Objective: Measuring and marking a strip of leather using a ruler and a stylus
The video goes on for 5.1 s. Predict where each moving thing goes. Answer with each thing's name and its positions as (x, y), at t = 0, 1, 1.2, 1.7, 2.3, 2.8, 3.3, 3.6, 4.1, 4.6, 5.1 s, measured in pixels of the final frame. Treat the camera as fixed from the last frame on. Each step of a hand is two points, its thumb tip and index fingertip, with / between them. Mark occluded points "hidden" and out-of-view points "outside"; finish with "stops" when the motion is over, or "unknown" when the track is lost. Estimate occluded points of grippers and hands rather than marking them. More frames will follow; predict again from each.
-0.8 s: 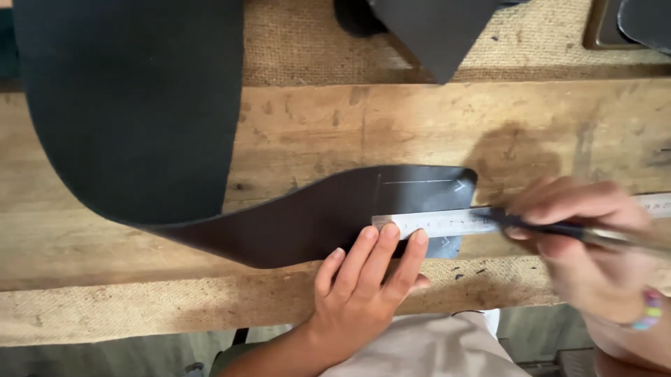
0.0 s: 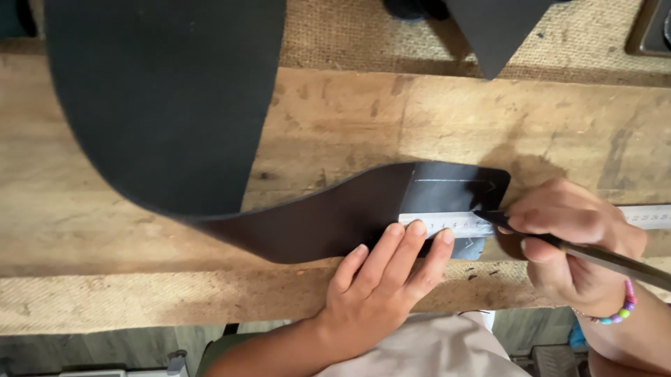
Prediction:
steel ruler: (493, 223) (532, 225) (538, 243) (531, 251) (525, 246) (533, 250) (523, 249) (518, 251) (517, 252) (561, 260) (541, 266)
black and gold stylus: (577, 251) (581, 257) (584, 271) (574, 269) (567, 266) (584, 269) (594, 264) (588, 262) (588, 270) (538, 314) (587, 280)
left hand: (443, 261)/(449, 237) (450, 283)/(448, 241) (452, 300)/(448, 256) (413, 277)/(418, 270) (408, 274)/(414, 267) (409, 270)/(414, 267) (410, 266)/(414, 267) (411, 268)/(416, 265) (412, 267)/(416, 267) (413, 287)/(418, 266) (411, 285)/(420, 278)
right hand: (533, 243)/(528, 223) (529, 253)/(559, 232) (539, 256)/(559, 256) (527, 254)/(532, 261) (520, 249)/(520, 254) (538, 269)/(548, 259) (585, 275)/(533, 246) (572, 270)/(532, 243) (560, 273)/(527, 249) (444, 292)/(430, 262) (533, 272)/(544, 246)

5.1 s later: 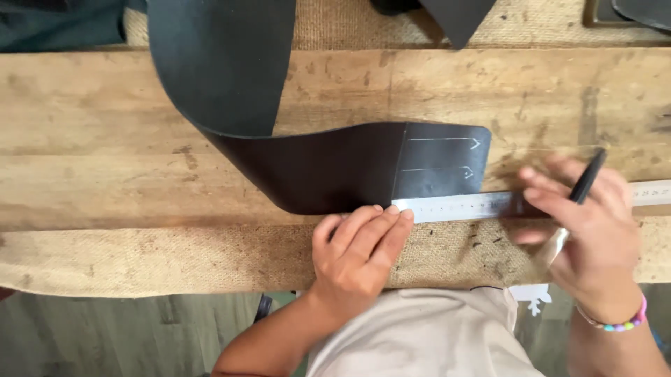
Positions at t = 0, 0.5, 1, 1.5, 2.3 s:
long black leather strip: (246, 145) (282, 149) (343, 207) (239, 198) (125, 189)
steel ruler: (519, 203) (670, 137) (590, 188) (537, 165) (543, 182)
black and gold stylus: (568, 220) outside outside (622, 229) (557, 182)
left hand: (403, 225)/(411, 219) (313, 189)/(279, 146) (319, 223)/(307, 152) outside (417, 222)/(400, 186)
right hand: (520, 220)/(527, 195) (627, 203)/outside (645, 228)/(639, 199) (590, 209)/(585, 172) (511, 201)/(530, 162)

